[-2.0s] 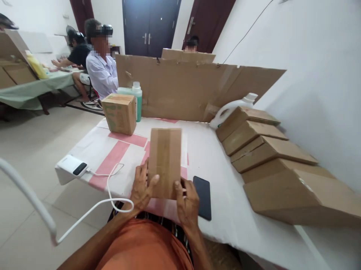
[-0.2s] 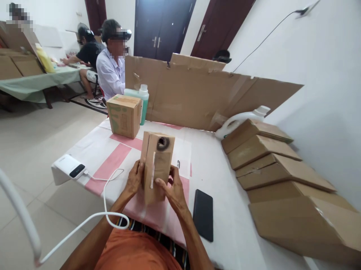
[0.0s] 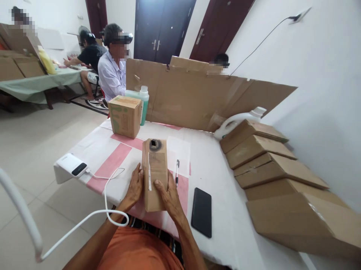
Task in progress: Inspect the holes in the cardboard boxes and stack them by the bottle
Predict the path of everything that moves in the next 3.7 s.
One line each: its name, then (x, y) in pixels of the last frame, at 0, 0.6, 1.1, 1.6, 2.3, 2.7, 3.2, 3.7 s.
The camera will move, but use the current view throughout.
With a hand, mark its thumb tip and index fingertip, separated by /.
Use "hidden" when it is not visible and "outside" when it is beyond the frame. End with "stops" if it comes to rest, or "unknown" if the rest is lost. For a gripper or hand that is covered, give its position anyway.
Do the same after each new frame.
narrow taped cardboard box with a hole: (155, 175) (147, 203) (157, 223) (153, 217) (158, 229) (158, 233) (157, 228) (155, 227)
pen with black grip: (177, 171) (177, 171) (177, 171) (179, 170) (196, 182) (195, 185) (209, 164) (184, 180)
right hand: (157, 179)/(162, 166) (166, 197)/(164, 187) (162, 173)/(161, 173) (175, 171)/(176, 173) (176, 179)/(175, 179) (170, 183)/(167, 185) (192, 162)/(194, 166) (183, 188)/(186, 187)

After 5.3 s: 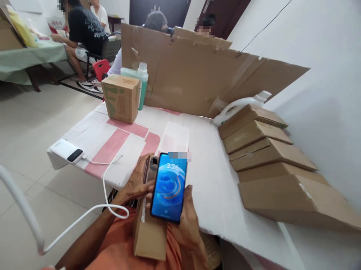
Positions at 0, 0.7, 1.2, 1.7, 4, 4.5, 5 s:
narrow taped cardboard box with a hole: hidden (151, 202) (150, 199) (151, 143) (107, 105) stops
wide cardboard box with a torn corner hole: (290, 201) (290, 201) (290, 201) (290, 201) (296, 194) (242, 159) (150, 154)
black smartphone: (169, 187) (202, 188) (200, 189) (203, 187) stops
right hand: (188, 182)/(156, 184) (206, 183)/(203, 191) (186, 199)/(187, 192) unknown

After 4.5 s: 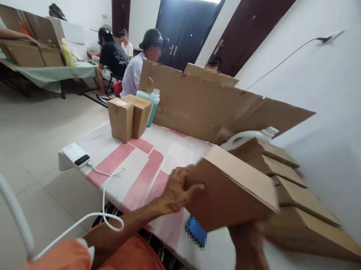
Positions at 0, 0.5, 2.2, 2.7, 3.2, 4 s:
wide cardboard box with a torn corner hole: (231, 189) (155, 173) (162, 179) (162, 173) (175, 197) (160, 245)
left hand: (203, 189)/(195, 169) (143, 166)/(144, 162) (144, 176)/(146, 160) (146, 159)/(148, 157) (153, 217)/(151, 185) (156, 202)/(158, 179)

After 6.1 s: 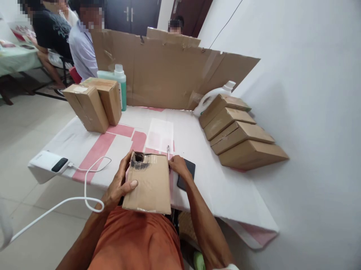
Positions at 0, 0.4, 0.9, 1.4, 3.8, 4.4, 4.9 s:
wide cardboard box with a torn corner hole: (148, 182) (152, 187) (157, 194) (153, 187) (144, 180) (148, 160) (152, 159)
pen with black grip: (169, 154) (186, 166) (183, 177) (199, 133) hidden (172, 159) (172, 159)
black smartphone: (188, 173) (188, 173) (188, 173) (188, 173) (180, 196) (194, 177) (193, 177)
right hand: (166, 159)/(169, 163) (177, 163)/(176, 163) (158, 174)/(156, 174) (181, 134)/(180, 137) (207, 200)/(164, 199) (200, 174)/(196, 179) (170, 185)/(180, 174)

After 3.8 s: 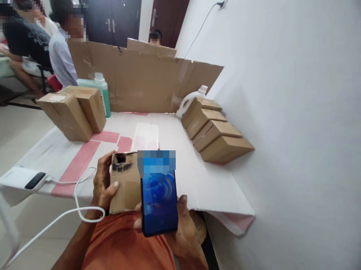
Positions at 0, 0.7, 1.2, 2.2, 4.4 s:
wide cardboard box with a torn corner hole: (125, 184) (135, 164) (142, 162) (70, 139) (54, 137)
black smartphone: (159, 194) (179, 175) stops
left hand: (120, 181)/(113, 152) (115, 152)/(115, 140) (113, 161)/(120, 155) (76, 152)/(71, 151) (213, 155)/(197, 142)
right hand: (181, 194)/(145, 199) (184, 172)/(181, 178) (156, 186)/(166, 174) (63, 121)/(66, 124) (227, 159)/(221, 155)

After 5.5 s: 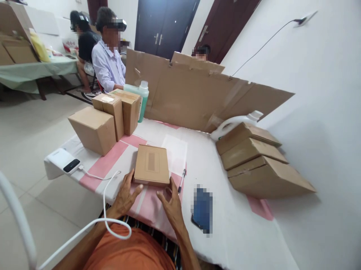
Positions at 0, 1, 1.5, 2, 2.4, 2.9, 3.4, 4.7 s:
flat printed cardboard box with a ringed hole: (152, 166) (167, 173) (144, 184) (149, 178) (163, 192) (161, 198) (160, 201) (165, 197)
pen with black grip: (182, 181) (182, 181) (182, 181) (182, 181) (182, 181) (182, 181) (182, 181) (208, 177)
left hand: (141, 183)/(136, 169) (145, 181)/(144, 168) (135, 177)/(124, 163) unknown
right hand: (158, 190)/(168, 176) (168, 180)/(187, 167) (157, 209)/(165, 191) (161, 191)/(163, 187) (174, 175)/(168, 168) (165, 177)/(176, 173) (161, 177)/(166, 173) (195, 173)/(193, 178)

